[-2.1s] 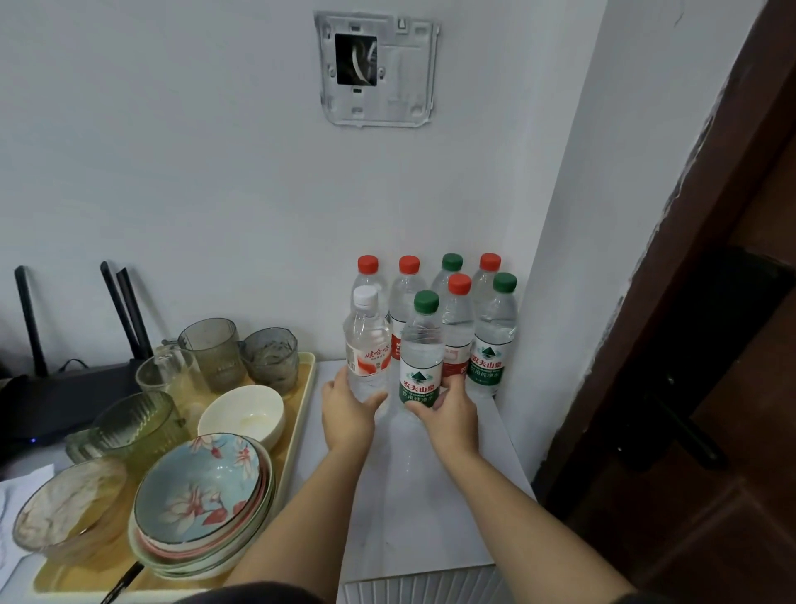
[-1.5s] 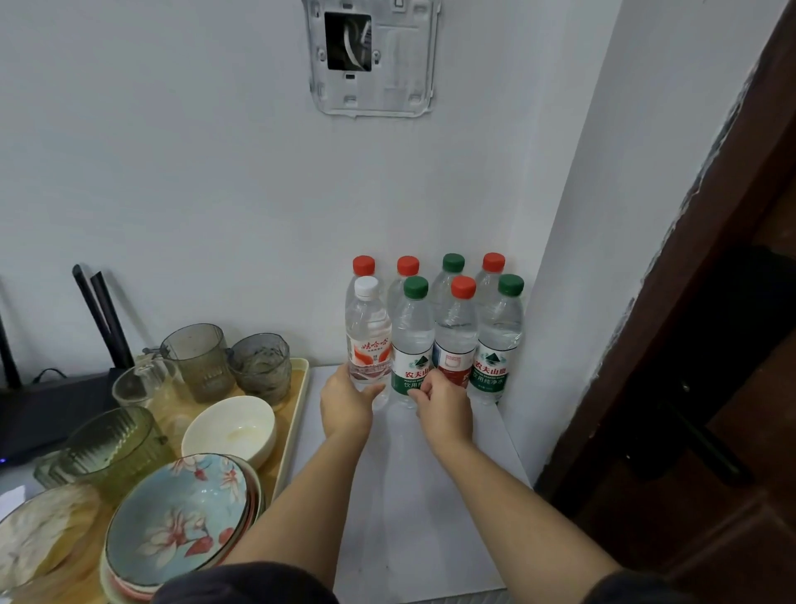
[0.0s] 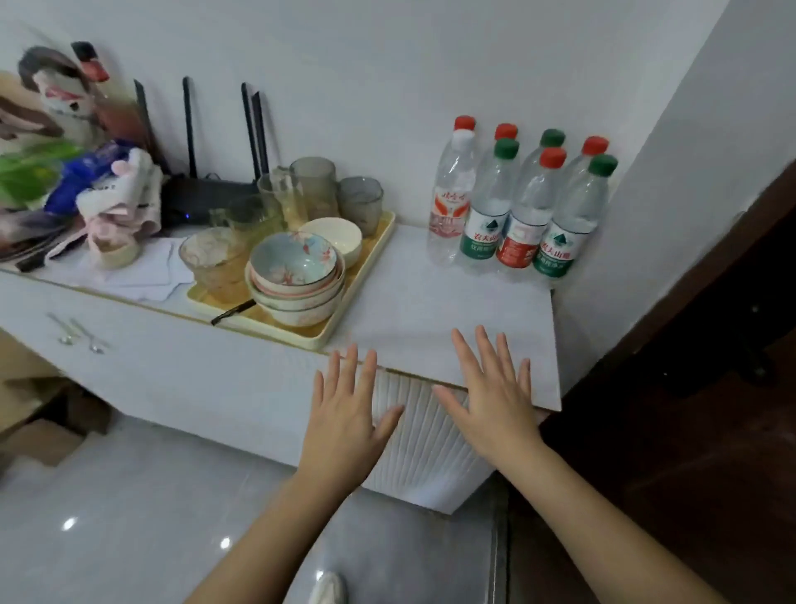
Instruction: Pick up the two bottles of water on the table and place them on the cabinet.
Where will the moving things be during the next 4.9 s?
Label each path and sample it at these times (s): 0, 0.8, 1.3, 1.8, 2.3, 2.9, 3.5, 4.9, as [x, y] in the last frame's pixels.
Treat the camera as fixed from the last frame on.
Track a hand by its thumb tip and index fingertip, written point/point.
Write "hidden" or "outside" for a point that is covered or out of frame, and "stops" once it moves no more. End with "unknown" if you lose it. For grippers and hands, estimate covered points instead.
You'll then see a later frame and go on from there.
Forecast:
left hand: [402, 400]/[370, 346] outside outside unknown
right hand: [436, 379]/[458, 324] outside outside unknown

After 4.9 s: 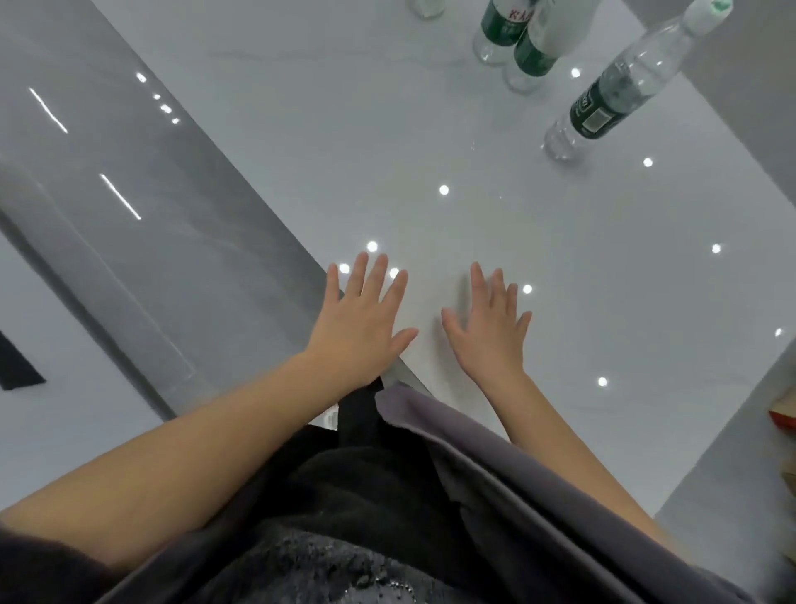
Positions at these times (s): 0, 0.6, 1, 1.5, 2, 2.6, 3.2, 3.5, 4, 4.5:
green-capped water bottle: [428, 6] [428, 6] [428, 6] outside [460, 2] [445, 29] [414, 92] [420, 112] [488, 218] [523, 581]
green-capped water bottle: [504, 22] [504, 22] [504, 22] [539, 4] outside [492, 35] [448, 111] [454, 155] [482, 320] outside
left hand: [416, 320]/[401, 262] [398, 163]/[403, 123] [400, 63]/[397, 22] outside outside outside [378, 63]/[394, 21] [381, 83]/[400, 28] [410, 200]/[451, 147] [310, 602]/[402, 595]
right hand: [450, 307]/[481, 264] [453, 157]/[504, 131] [432, 88]/[489, 83] [468, 14]/[518, 31] outside/[509, 3] [433, 17]/[484, 27] [391, 82]/[432, 102] [397, 113]/[434, 136] [416, 256]/[465, 294] outside

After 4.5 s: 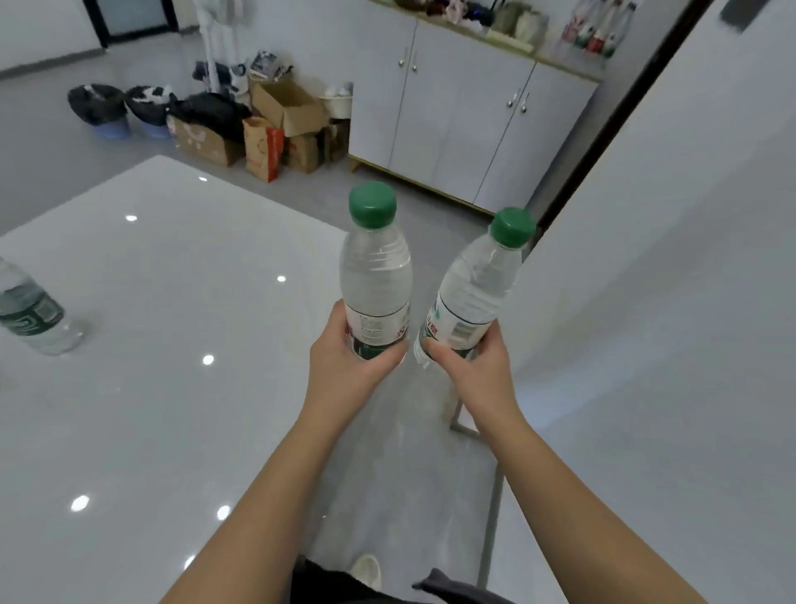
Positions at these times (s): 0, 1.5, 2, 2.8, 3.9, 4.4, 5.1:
green-capped water bottle: [376, 276] outside outside outside outside outside outside
green-capped water bottle: [471, 291] outside outside outside outside outside outside
left hand: [408, 344]/[383, 307] outside outside outside outside outside outside
right hand: [423, 343]/[454, 306] outside [677, 9]/outside outside outside outside outside

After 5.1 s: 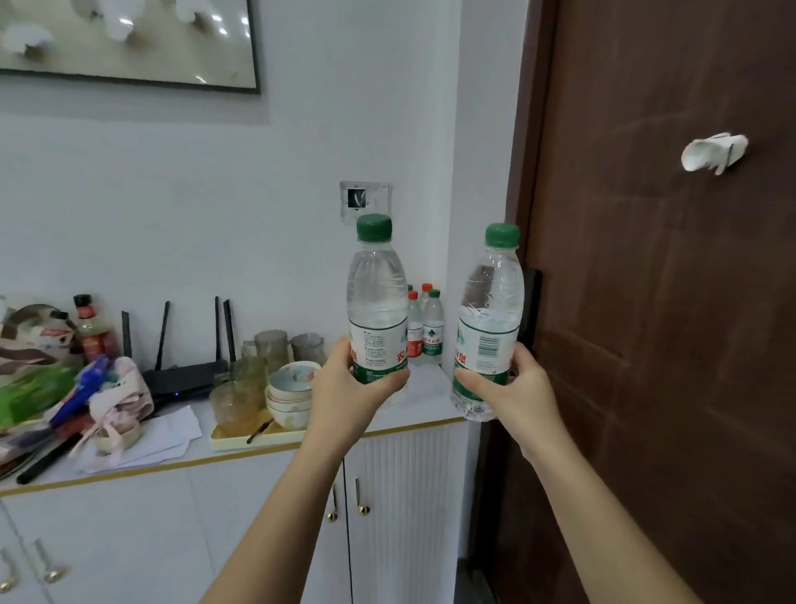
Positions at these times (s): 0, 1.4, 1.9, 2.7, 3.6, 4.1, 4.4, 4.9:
green-capped water bottle: [377, 311] [404, 345] [406, 349] [416, 334] [418, 333] [417, 334] [417, 334] hidden
green-capped water bottle: [488, 324] [441, 343] [439, 346] [440, 332] [442, 333] [440, 332] [440, 332] hidden
left hand: [408, 375]/[381, 341] [418, 374]/[402, 360] [419, 384]/[403, 364] [427, 365]/[410, 352] [428, 365]/[414, 351] [421, 384]/[393, 366] [410, 415]/[382, 414] [405, 553]/[360, 576]
right hand: [456, 375]/[477, 342] [428, 373]/[438, 359] [428, 380]/[443, 362] [432, 363]/[441, 350] [436, 367]/[441, 349] [435, 382]/[449, 358] [425, 405]/[424, 378] [404, 529]/[369, 502]

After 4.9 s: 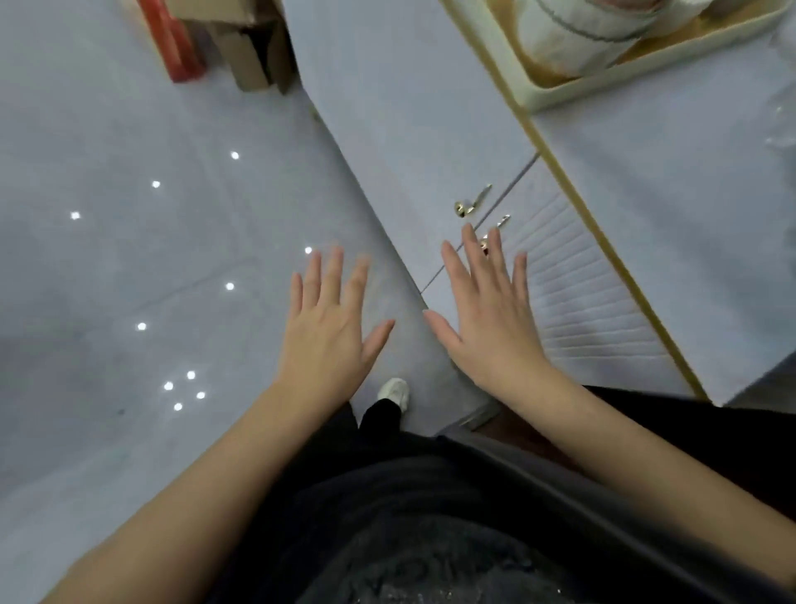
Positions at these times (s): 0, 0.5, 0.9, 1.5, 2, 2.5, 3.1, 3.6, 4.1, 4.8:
left hand: [390, 314]/[358, 262] [132, 425]/[86, 407] [1, 500]/outside outside outside outside outside outside outside outside
right hand: [427, 307]/[449, 239] [184, 372]/[161, 305] [12, 451]/outside outside outside outside outside outside outside outside

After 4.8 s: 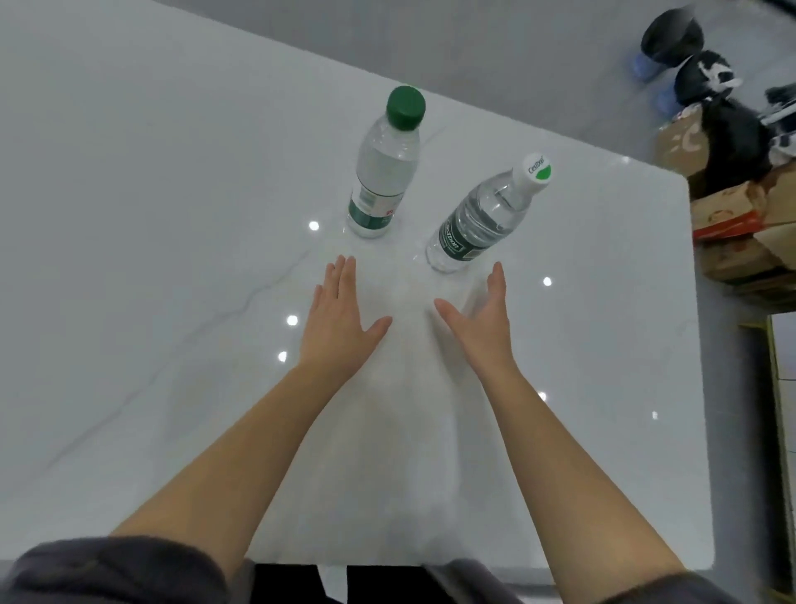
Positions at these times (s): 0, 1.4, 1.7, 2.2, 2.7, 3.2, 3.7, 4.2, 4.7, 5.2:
green-capped water bottle: [384, 166] [380, 273] [432, 315] [588, 551] outside hidden hidden hidden hidden hidden
white-capped water bottle with dark green label: [485, 217] [491, 331] [560, 404] outside outside hidden hidden hidden hidden hidden
left hand: [387, 312]/[346, 255] [386, 330]/[374, 283] [432, 390]/[425, 335] outside/[585, 574] outside unknown
right hand: [437, 300]/[496, 263] [421, 339]/[461, 326] [475, 403]/[518, 391] outside outside unknown

